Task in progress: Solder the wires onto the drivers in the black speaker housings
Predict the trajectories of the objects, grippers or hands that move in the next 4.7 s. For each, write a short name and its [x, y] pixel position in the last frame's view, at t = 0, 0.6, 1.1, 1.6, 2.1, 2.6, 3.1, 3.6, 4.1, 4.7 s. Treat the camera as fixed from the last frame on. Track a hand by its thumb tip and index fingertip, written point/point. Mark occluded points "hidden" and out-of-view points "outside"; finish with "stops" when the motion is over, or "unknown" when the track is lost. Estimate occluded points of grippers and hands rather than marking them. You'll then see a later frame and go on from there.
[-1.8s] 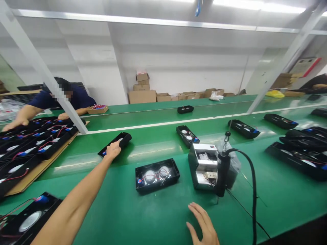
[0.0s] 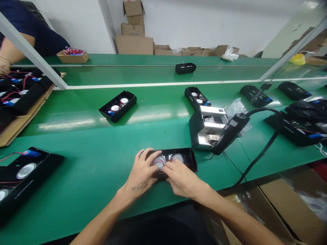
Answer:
black electric screwdriver: [229, 134] [229, 134] [229, 134] [229, 134] [229, 134] [229, 134] [237, 137] [257, 122] [234, 160] [199, 154]
black speaker housing with two drivers: [170, 163] [165, 155] [164, 157] [164, 157] [166, 156] [170, 162] [166, 164] [174, 158] [173, 159] [170, 160]
left hand: [156, 175]/[161, 171] [160, 162]/[154, 158] [161, 162]/[154, 157] [161, 162]/[155, 156] [160, 163]/[155, 159] [156, 174]/[158, 173] [152, 174]/[156, 174] [163, 169]/[165, 169] [166, 170]/[169, 169] [167, 169]/[170, 166]
right hand: [170, 175]/[164, 175] [164, 162]/[160, 155] [163, 163]/[161, 157] [162, 162]/[163, 156] [162, 164]/[163, 157] [201, 151]/[207, 141] [218, 138]/[223, 137] [222, 127]/[232, 121] [188, 163]/[194, 150] [168, 161]/[175, 152]

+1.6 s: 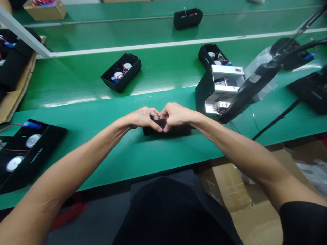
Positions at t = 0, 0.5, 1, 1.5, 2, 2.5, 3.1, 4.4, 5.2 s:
black electric screwdriver: [249, 92] [249, 92] [249, 92] [257, 97] [298, 66] [263, 107] [210, 110] outside hidden
black speaker housing with two drivers: [167, 127] [169, 126] [172, 132] [169, 135] [177, 128] [176, 129] [172, 130] [169, 131] [167, 132]
left hand: [163, 131]/[156, 126] [162, 132]/[157, 128] [159, 144]/[160, 142] [155, 144]/[159, 143] [166, 139]/[168, 139] [168, 139]/[172, 138] [170, 138]/[172, 136] [164, 138]/[170, 135] [191, 140]/[188, 139]
right hand: [165, 131]/[165, 126] [165, 133]/[165, 127] [209, 116]/[217, 104] [231, 101]/[237, 101] [241, 83]/[256, 74] [194, 123]/[202, 108] [170, 124]/[179, 113] [297, 79]/[322, 69] [318, 107]/outside

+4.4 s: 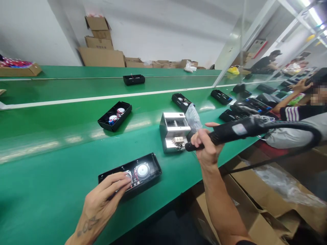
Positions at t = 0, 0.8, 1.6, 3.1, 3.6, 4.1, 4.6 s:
black electric screwdriver: [227, 133] [221, 161] [222, 162] [209, 165] [181, 159] [173, 169] [182, 158]
left hand: [127, 186]/[133, 181] [153, 182]/[151, 181] [149, 185]/[153, 184] [145, 189]/[140, 177] [140, 184]/[140, 182] [140, 184]/[138, 186] [140, 177]/[136, 173]
right hand: [198, 131]/[206, 125] [197, 156]/[202, 146] [194, 160]/[200, 149] [172, 166]/[178, 156] [151, 166]/[155, 155] [142, 174]/[147, 168] [151, 162]/[157, 152]

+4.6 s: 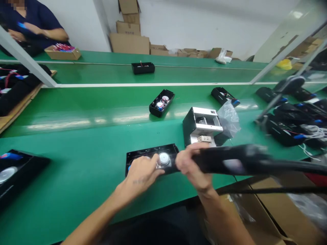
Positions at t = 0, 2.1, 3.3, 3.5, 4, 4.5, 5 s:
black electric screwdriver: [222, 161] [215, 136] stops
black speaker housing with two drivers: [153, 161] [123, 102] stops
black speaker housing with two drivers: [16, 174] [41, 190] [157, 171] [158, 169] [157, 169] [158, 166] [158, 171]
left hand: [163, 167]/[159, 163] [107, 180]/[109, 165] [148, 191]/[146, 161] [148, 188]/[153, 165] [150, 182]/[156, 170] [155, 180]/[157, 161] [149, 182]/[155, 171]
right hand: [187, 157]/[194, 148] [119, 190]/[115, 186] [160, 175]/[153, 177] [165, 178]/[161, 182] [166, 186]/[159, 183] [161, 171]/[154, 167] [166, 183]/[155, 182]

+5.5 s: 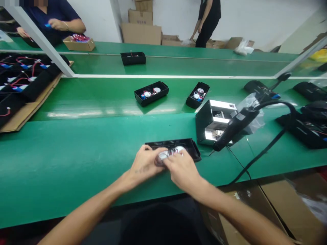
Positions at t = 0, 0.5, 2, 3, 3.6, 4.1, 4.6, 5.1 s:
black speaker housing with two drivers: [172, 152] [169, 150] [168, 150] [172, 157] [172, 154] [165, 146] [165, 146] [165, 149]
left hand: [163, 166]/[167, 151] [163, 156]/[165, 139] [164, 156]/[165, 141] [163, 170]/[168, 154] [163, 170]/[167, 166] [161, 147]/[163, 137] [161, 147]/[162, 137] [163, 151]/[163, 141]
right hand: [171, 163]/[166, 163] [167, 156]/[164, 149] [165, 157]/[165, 149] [170, 169]/[166, 165] [171, 171]/[167, 167] [163, 149]/[164, 142] [164, 150]/[164, 142] [164, 153]/[166, 146]

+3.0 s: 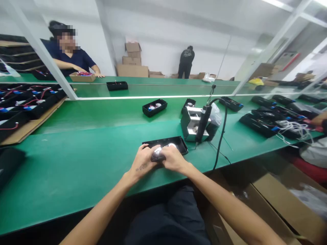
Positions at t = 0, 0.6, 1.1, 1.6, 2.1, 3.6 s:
black electric screwdriver: [203, 123] [203, 123] [203, 123] [203, 123] [203, 123] [232, 109]
black speaker housing with two drivers: [165, 150] [165, 148] [158, 141] [158, 141] [158, 142] [160, 151]
left hand: [158, 161]/[161, 147] [158, 161]/[161, 157] [155, 141]/[156, 136] [155, 140]/[155, 136] [157, 143]/[156, 138] [155, 158]/[159, 157]
right hand: [164, 160]/[160, 159] [165, 162]/[161, 160] [157, 142]/[157, 138] [157, 143]/[157, 138] [158, 145]/[159, 140] [212, 110]/[219, 108]

